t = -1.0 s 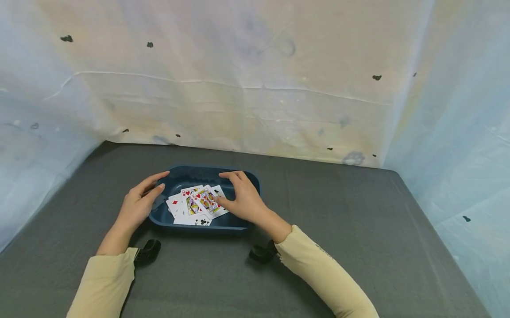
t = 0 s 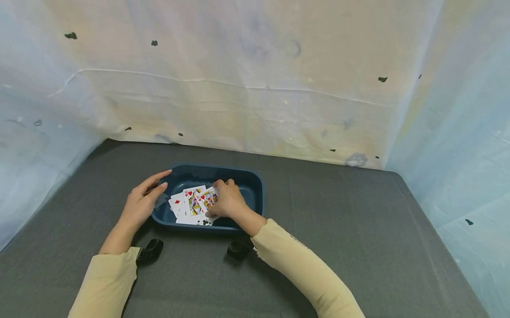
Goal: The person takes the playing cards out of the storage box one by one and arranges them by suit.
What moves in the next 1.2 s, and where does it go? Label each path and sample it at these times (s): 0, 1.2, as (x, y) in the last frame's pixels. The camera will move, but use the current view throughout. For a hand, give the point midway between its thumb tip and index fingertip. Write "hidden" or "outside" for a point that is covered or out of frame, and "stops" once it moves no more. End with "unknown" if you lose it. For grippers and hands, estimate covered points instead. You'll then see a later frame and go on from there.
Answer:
king of hearts card: (210, 201) (238, 164)
right hand: (206, 199) (239, 156)

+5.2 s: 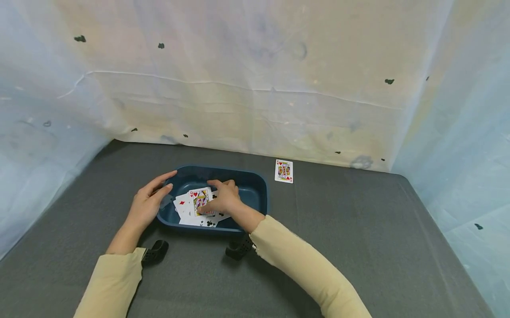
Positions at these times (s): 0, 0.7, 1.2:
queen of hearts card: (202, 202) (209, 197) (220, 166)
right hand: (199, 196) (209, 193) (224, 161)

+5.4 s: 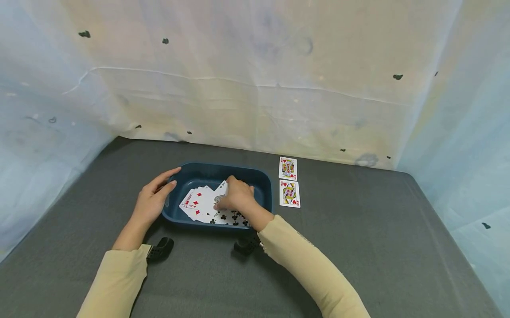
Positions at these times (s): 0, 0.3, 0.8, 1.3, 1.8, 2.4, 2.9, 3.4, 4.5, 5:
jack of hearts card: (188, 204) (188, 204) (189, 200) (192, 203) (192, 201) (189, 207) (191, 191) (212, 172) (297, 221) (292, 226)
ace of spades card: (219, 199) (220, 199) (232, 198) stops
right hand: (216, 195) (217, 191) (182, 195) (187, 202) (187, 200) (188, 204) (188, 182) (213, 163) (298, 211) (293, 219)

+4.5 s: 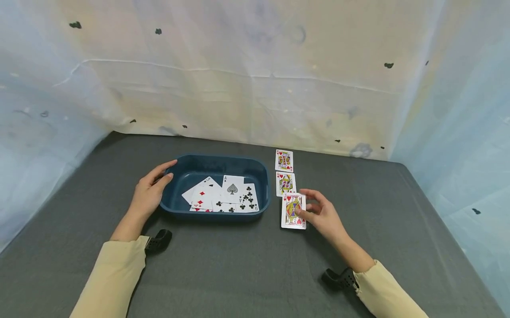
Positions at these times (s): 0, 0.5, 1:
right hand: (295, 201) (290, 210) (284, 196)

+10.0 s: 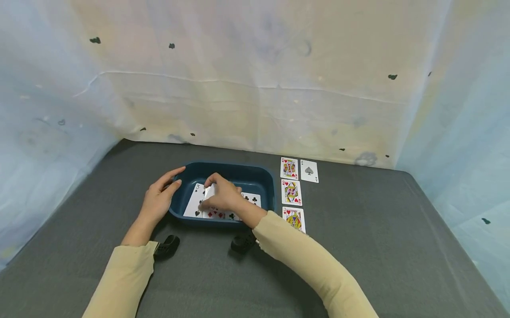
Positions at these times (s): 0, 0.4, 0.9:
three of spades card: (197, 201) (190, 195) (213, 165)
right hand: (197, 199) (189, 187) (216, 163)

